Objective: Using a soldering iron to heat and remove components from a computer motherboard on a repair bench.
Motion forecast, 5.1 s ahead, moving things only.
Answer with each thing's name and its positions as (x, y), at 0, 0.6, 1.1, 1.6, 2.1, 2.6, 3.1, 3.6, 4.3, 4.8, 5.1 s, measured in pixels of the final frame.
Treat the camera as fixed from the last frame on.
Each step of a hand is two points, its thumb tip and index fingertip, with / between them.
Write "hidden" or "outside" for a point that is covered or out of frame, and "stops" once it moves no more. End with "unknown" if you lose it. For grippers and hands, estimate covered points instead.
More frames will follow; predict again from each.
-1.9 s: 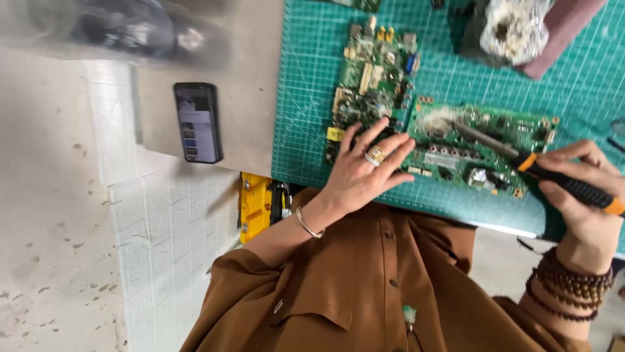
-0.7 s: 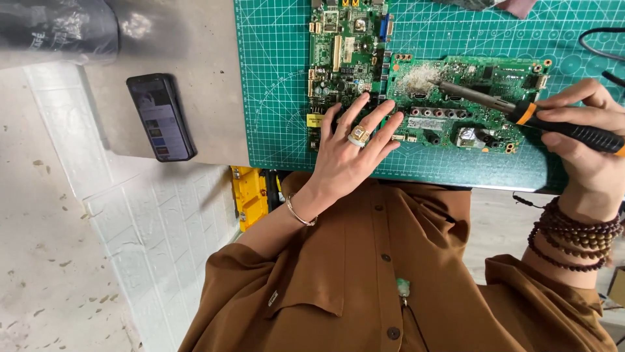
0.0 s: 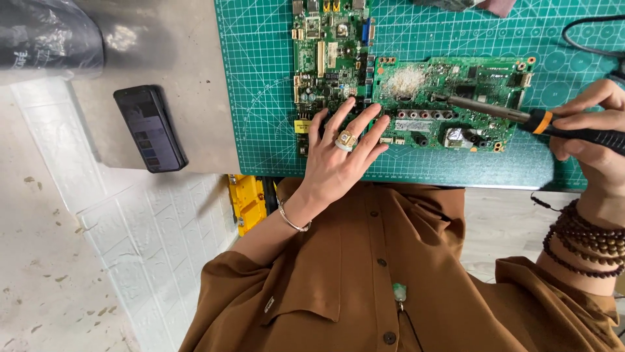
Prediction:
black and orange soldering iron: (549, 123) (525, 105) (527, 100) (534, 108) (546, 99) (536, 85) (545, 88) (542, 86) (545, 83) (541, 84) (536, 89)
right hand: (565, 134)/(555, 123) (538, 117)/(538, 94) (540, 111)/(538, 99) (548, 125)/(545, 119) (559, 122)/(560, 103) (570, 82)/(554, 72) (582, 79)/(560, 83) (581, 77)/(553, 74) (588, 73)/(556, 72) (584, 77)/(553, 73) (577, 82)/(549, 78)

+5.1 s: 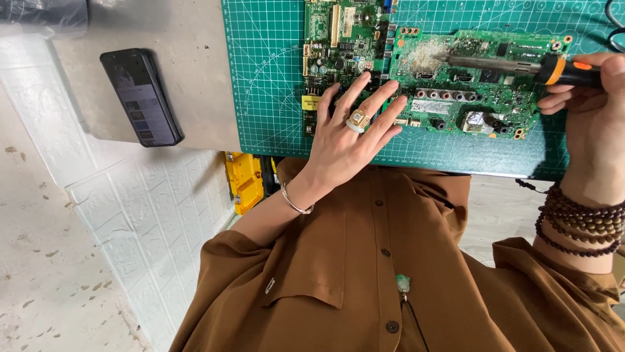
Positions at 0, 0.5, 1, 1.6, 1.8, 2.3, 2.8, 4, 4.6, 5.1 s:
black and orange soldering iron: (562, 71) (559, 72) (563, 74) (576, 73) (560, 73) (557, 82) (569, 80) (561, 71) stops
right hand: (610, 65)/(577, 60) (607, 68)/(576, 60) (613, 65)/(582, 64) outside/(592, 60) (611, 72)/(580, 61) (589, 87)/(570, 71) outside/(589, 64) (613, 63)/(568, 59) (603, 62)/(571, 66) (605, 59)/(576, 64)

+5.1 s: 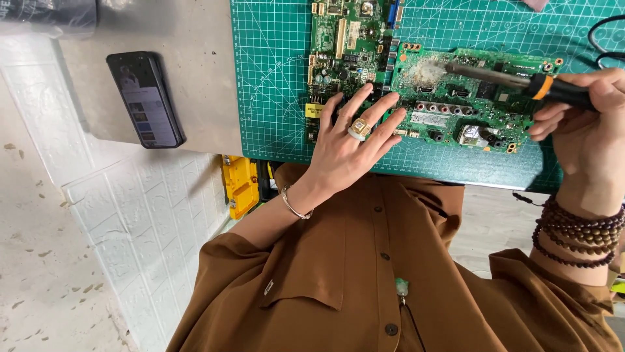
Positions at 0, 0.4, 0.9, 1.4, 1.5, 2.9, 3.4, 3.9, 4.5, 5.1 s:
black and orange soldering iron: (550, 89) (550, 92) (544, 100) (551, 98) (546, 99) (558, 91) (556, 93) (569, 99) (560, 98) (551, 106)
right hand: (593, 79)/(567, 82) (592, 82)/(566, 85) (588, 92)/(565, 93) (597, 89)/(575, 87) (594, 89)/(572, 87) (605, 86)/(578, 83) (604, 89)/(572, 85) (615, 105)/(577, 90) (606, 102)/(572, 91) (599, 107)/(568, 98)

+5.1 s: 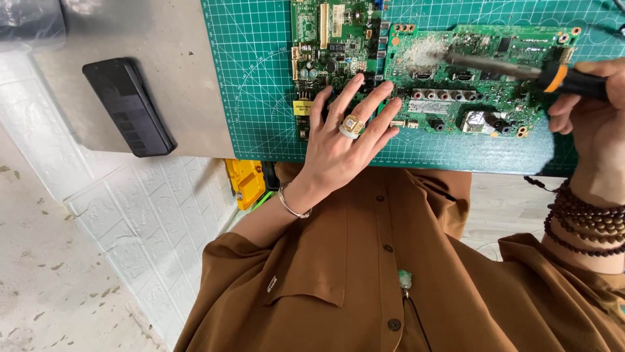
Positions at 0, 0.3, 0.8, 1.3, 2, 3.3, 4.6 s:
black and orange soldering iron: (563, 79) (565, 76) (566, 79) (565, 77) (565, 74) (550, 82) (554, 54)
right hand: (619, 78)/(584, 69) (620, 75)/(584, 67) (618, 77)/(583, 68) (619, 76)/(585, 68) (613, 68)/(581, 78) (595, 75)/(564, 69) (617, 26)/(570, 38)

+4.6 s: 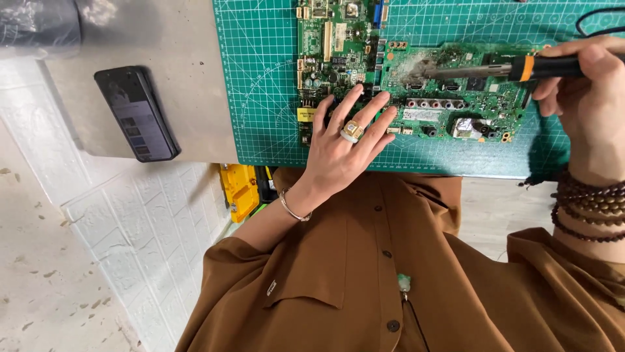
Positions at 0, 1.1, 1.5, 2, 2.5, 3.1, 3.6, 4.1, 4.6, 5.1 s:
black and orange soldering iron: (533, 67) (553, 67) (552, 63) (548, 65) (534, 77) (536, 85) (526, 73) (544, 63) (550, 65) (553, 66)
right hand: (584, 44)/(546, 54) (607, 54)/(566, 49) (606, 48)/(563, 45) (612, 24)/(563, 42) (588, 43)/(542, 58) (593, 57)/(544, 66) (584, 35)/(543, 53) (599, 35)/(557, 52) (611, 41)/(567, 53) (615, 49)/(571, 53)

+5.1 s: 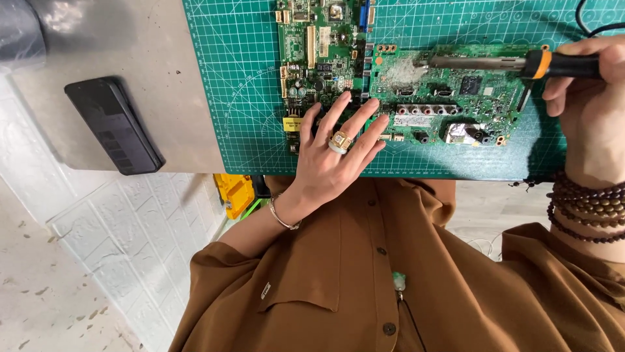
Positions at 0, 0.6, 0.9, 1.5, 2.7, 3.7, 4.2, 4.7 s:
black and orange soldering iron: (549, 65) (567, 70) (558, 72) (560, 72) (553, 74) (556, 67) (546, 73) (544, 74)
right hand: (614, 49)/(568, 50) (624, 60)/(579, 57) (621, 61)/(576, 59) (621, 71)/(575, 59) (610, 64)/(567, 60) (618, 48)/(570, 59) (604, 53)/(558, 68) (600, 51)/(561, 69)

